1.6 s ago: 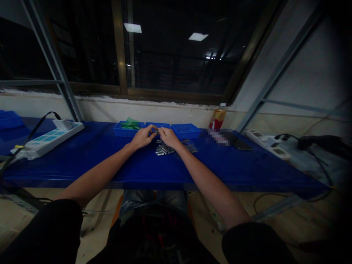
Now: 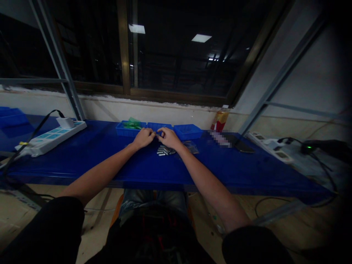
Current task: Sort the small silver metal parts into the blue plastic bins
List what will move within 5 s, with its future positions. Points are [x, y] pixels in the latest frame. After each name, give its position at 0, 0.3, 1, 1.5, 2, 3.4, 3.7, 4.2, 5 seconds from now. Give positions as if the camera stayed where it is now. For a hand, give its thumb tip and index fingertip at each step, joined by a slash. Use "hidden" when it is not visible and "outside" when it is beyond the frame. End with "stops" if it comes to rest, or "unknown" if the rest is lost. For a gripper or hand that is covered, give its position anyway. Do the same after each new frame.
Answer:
left hand: [155, 132]/[154, 137] [155, 129]/[153, 137] [156, 129]/[156, 134] [159, 134]/[159, 130] [156, 128]/[155, 136] [158, 133]/[159, 130] [155, 128]/[154, 135] [158, 132]/[159, 128] [158, 132]/[158, 131]
right hand: [159, 136]/[158, 132] [157, 134]/[157, 135] [157, 134]/[157, 130] [160, 129]/[160, 136] [158, 133]/[157, 130] [160, 128]/[160, 135] [158, 133]/[157, 128] [160, 129]/[160, 135] [160, 130]/[160, 136]

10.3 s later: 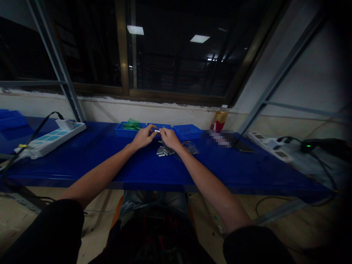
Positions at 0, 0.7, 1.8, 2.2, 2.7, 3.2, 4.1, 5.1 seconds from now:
handful of silver metal tubes: hidden hidden hidden hidden [170, 131] [161, 134] [161, 133] [161, 136]
left hand: [157, 132]/[157, 130] [157, 132]/[157, 131] [157, 132]/[157, 132] [156, 131]/[155, 137] [158, 144]/[158, 141] [155, 136]/[154, 138] [156, 131]/[155, 135] [159, 145]/[159, 145]
right hand: [159, 129]/[160, 136] [159, 130]/[159, 135] [158, 130]/[159, 134] [159, 131]/[159, 132] [168, 130]/[170, 130] [158, 136]/[158, 133] [157, 134]/[157, 132] [157, 135]/[158, 137]

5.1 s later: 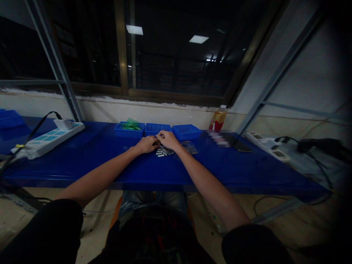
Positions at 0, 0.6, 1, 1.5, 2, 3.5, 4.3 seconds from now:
handful of silver metal tubes: [161, 136] [163, 132] [170, 131] [163, 133] [181, 120] [175, 121] [176, 125]
left hand: [159, 145]/[159, 145] [156, 130]/[155, 137] [164, 147]/[162, 147] [156, 130]/[156, 130] [162, 143]/[161, 141] [163, 151]/[160, 150] [155, 146]/[157, 146]
right hand: [157, 135]/[158, 137] [158, 131]/[158, 131] [167, 130]/[168, 130] [162, 124]/[160, 129] [180, 119]/[178, 115] [171, 120]/[173, 119] [172, 125]/[172, 123]

